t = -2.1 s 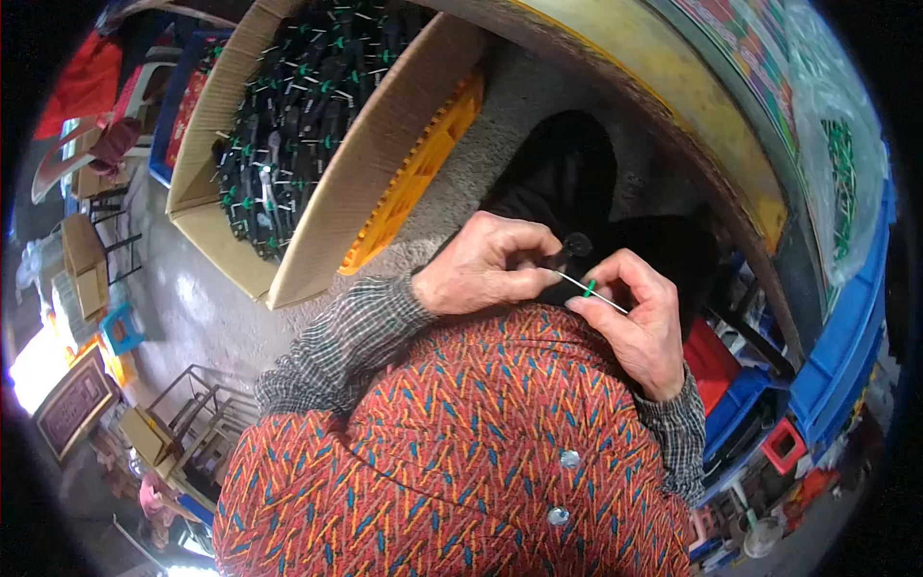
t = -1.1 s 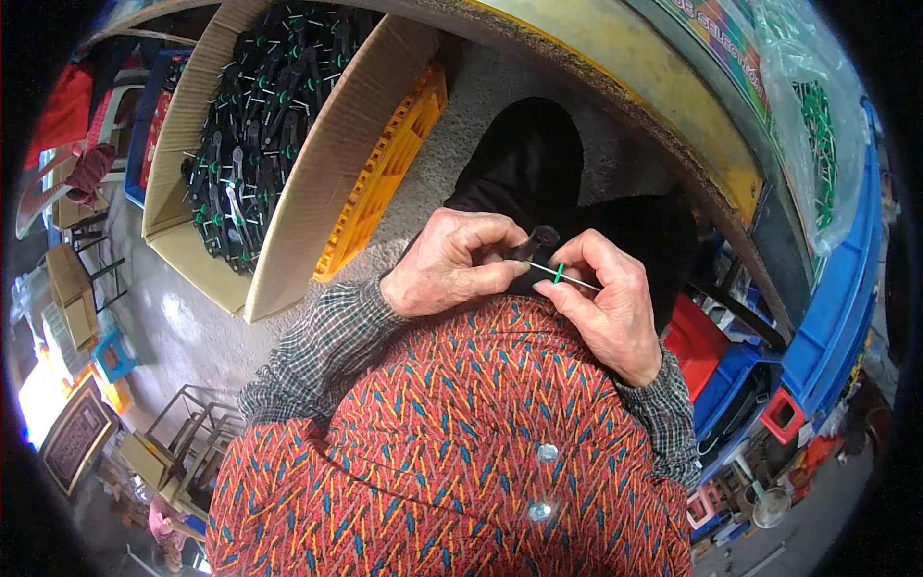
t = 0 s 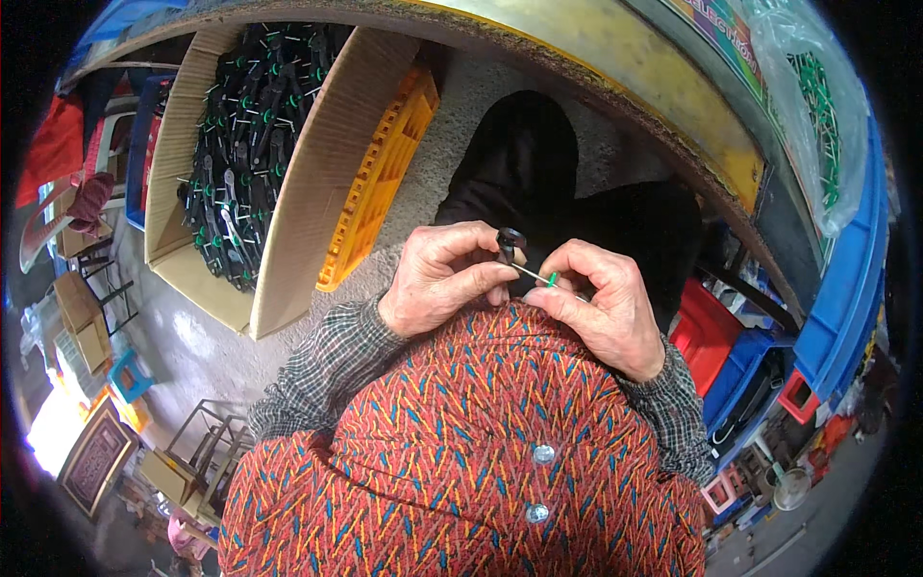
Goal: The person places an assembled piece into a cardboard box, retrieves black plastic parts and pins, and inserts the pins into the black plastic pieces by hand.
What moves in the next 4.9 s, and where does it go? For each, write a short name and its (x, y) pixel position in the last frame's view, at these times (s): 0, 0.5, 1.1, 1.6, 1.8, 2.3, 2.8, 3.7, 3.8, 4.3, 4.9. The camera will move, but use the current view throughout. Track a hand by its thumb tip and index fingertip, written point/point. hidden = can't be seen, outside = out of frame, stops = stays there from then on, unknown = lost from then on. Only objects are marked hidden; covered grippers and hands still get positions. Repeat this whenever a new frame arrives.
metal pin with green gear: (551, 281) (552, 277) (551, 277) (549, 273) (547, 267) (546, 272) (545, 274) (547, 272) (547, 270) (546, 265) (545, 261)
left hand: (505, 272)/(510, 265) (508, 268)/(512, 262) (509, 266)/(509, 261) (504, 263)/(509, 257) (501, 257)/(511, 249) (502, 260)/(505, 251) (503, 268)/(505, 242) stops
right hand: (534, 297)/(552, 289) (536, 293)/(555, 271) (532, 292)/(552, 273) (529, 289)/(546, 289) (531, 282)/(543, 291) (525, 289)/(548, 265) (525, 291)/(539, 279) (526, 290)/(540, 271) (529, 287)/(535, 281) (524, 287)/(540, 267) (526, 290)/(536, 274)

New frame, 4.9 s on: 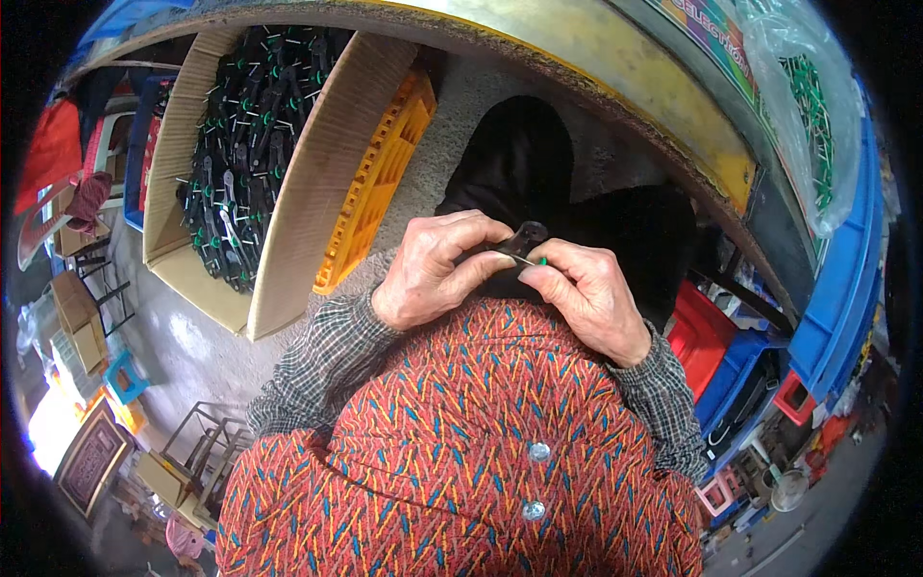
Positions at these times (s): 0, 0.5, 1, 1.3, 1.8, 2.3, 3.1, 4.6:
black plastic arm piece: (513, 247) (514, 245) (515, 241) (513, 242) (507, 240) (505, 239) (504, 237) (473, 247)
left hand: (506, 264)/(504, 240) (505, 264)/(504, 239) (505, 256)/(500, 242) (504, 259)/(502, 238) (501, 256)/(498, 238) (499, 256)/(496, 238) (497, 252)/(495, 243) (470, 259)/(484, 237)
right hand: (522, 291)/(532, 276) (525, 279)/(535, 267) (522, 273)/(539, 260) (527, 268)/(534, 281) (530, 262)/(533, 271) (522, 273)/(537, 258) (531, 254)/(534, 270) (508, 281)/(524, 267)

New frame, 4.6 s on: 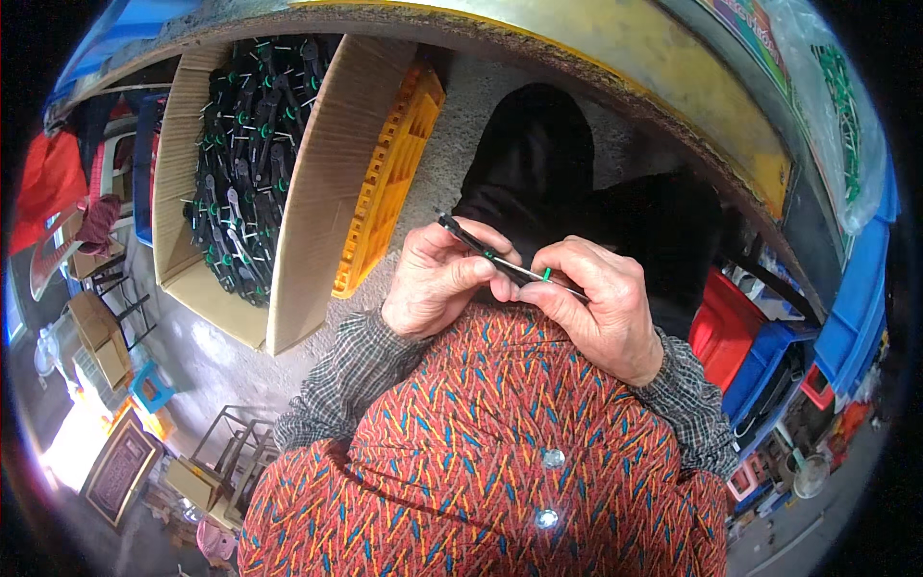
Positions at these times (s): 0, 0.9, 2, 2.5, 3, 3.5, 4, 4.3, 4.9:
black plastic arm piece: (487, 255) (493, 257) (498, 248) (497, 248) (496, 248) (505, 247) stops
left hand: (485, 269)/(499, 244) (494, 268)/(505, 254) (500, 262)/(508, 255) stops

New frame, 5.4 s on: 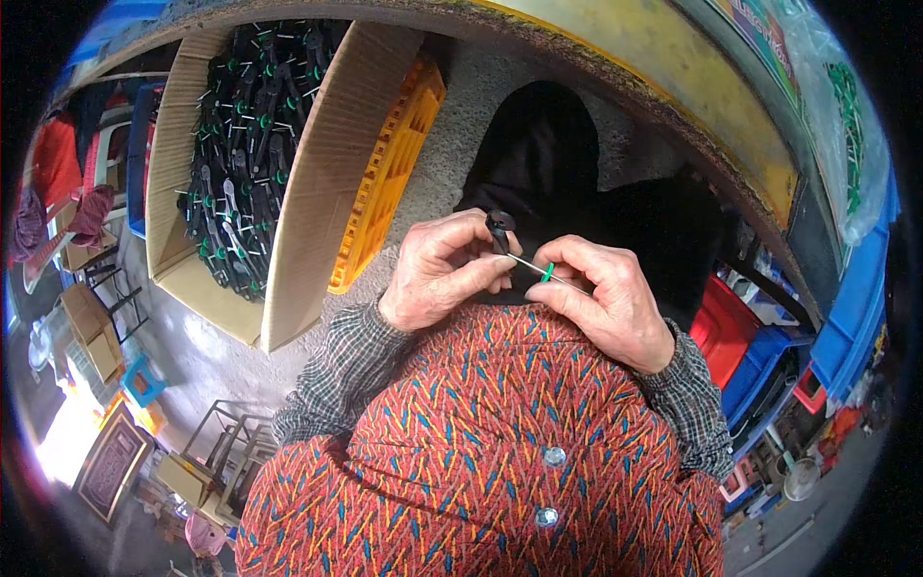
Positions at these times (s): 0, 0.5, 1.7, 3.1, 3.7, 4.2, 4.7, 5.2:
left hand: (504, 263)/(505, 260) (500, 261)/(506, 251) (496, 251)/(501, 249) (496, 252)/(502, 248) (501, 251)/(503, 246) (503, 254)/(501, 246) (503, 251)/(502, 243) (508, 252)/(507, 239)
right hand: (535, 299)/(548, 272) (535, 291)/(546, 274) (531, 282)/(546, 255) (528, 284)/(546, 268) (529, 277)/(548, 269) (526, 280)/(544, 261) (529, 275)/(550, 254) (531, 273)/(552, 257)

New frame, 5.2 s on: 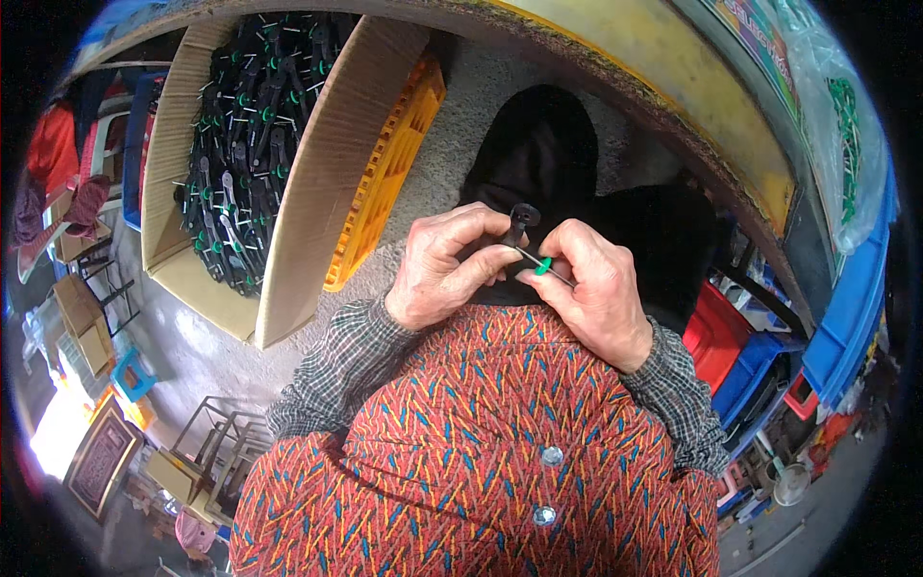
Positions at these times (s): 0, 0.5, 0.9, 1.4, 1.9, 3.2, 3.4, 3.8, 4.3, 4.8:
black plastic arm piece: (513, 238) (520, 240) (536, 247) (557, 267) (557, 265) (540, 239) (540, 240) (534, 238) (530, 234) (526, 232)
metal pin with green gear: (544, 265) (550, 262) (560, 267) (579, 275) (575, 279) (573, 261) (570, 262) (568, 263) (568, 257) (563, 257)
left hand: (511, 253)/(510, 240) (517, 258)/(522, 239) (535, 270)/(541, 248) (555, 280)/(548, 259) (555, 278)/(550, 256) (539, 255)/(543, 238) (536, 255)/(541, 237) (533, 252)/(537, 234) (530, 247)/(533, 230) (524, 243)/(529, 232)
right hand: (533, 275)/(555, 259) (536, 281)/(556, 261) (547, 287)/(556, 262) (565, 285)/(569, 260) (567, 293)/(564, 266) (562, 273)/(568, 267) (564, 273)/(564, 281) (562, 267)/(563, 279) (566, 252)/(556, 272) (564, 248)/(556, 268)

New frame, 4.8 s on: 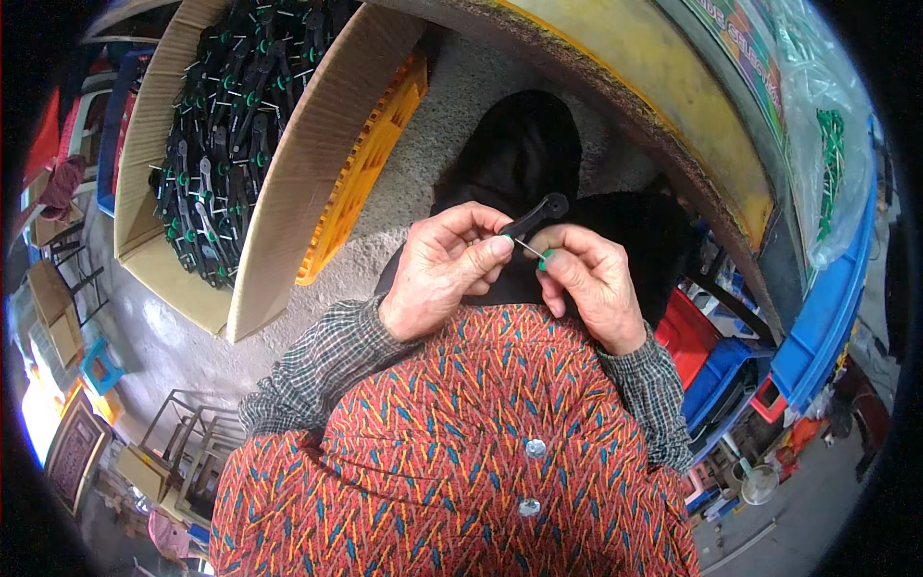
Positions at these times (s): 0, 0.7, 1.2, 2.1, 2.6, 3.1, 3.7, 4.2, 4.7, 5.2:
black plastic arm piece: (509, 234) (494, 233) (490, 237) (489, 244) (519, 214) (535, 222) (548, 218) (560, 238) (603, 245) (594, 248)
metal pin with green gear: (544, 260) (549, 264) (549, 270) (606, 252) (820, 307) hidden hidden hidden (837, 330) (698, 297)
slim pointed metal tool: hidden hidden hidden hidden hidden (826, 215) (821, 246) (813, 242) (833, 325) (702, 285)
left hand: (507, 244)/(512, 233) (495, 250)/(501, 232) (481, 236)/(502, 233) (482, 229)/(490, 234) (509, 208)/(522, 216) (528, 212)/(536, 221) (539, 211)/(547, 221) (557, 228)/(560, 237) (593, 234)/(612, 249) (580, 236)/(605, 251)
right hand: (546, 251)/(537, 270) (551, 261)/(547, 277) (533, 287)/(547, 264) (600, 261)/(605, 243) (821, 288)/(821, 282) (815, 253)/(809, 262) (812, 265)/(811, 273) (816, 256)/(815, 261) (827, 311)/(834, 299) (668, 275)/(665, 262)

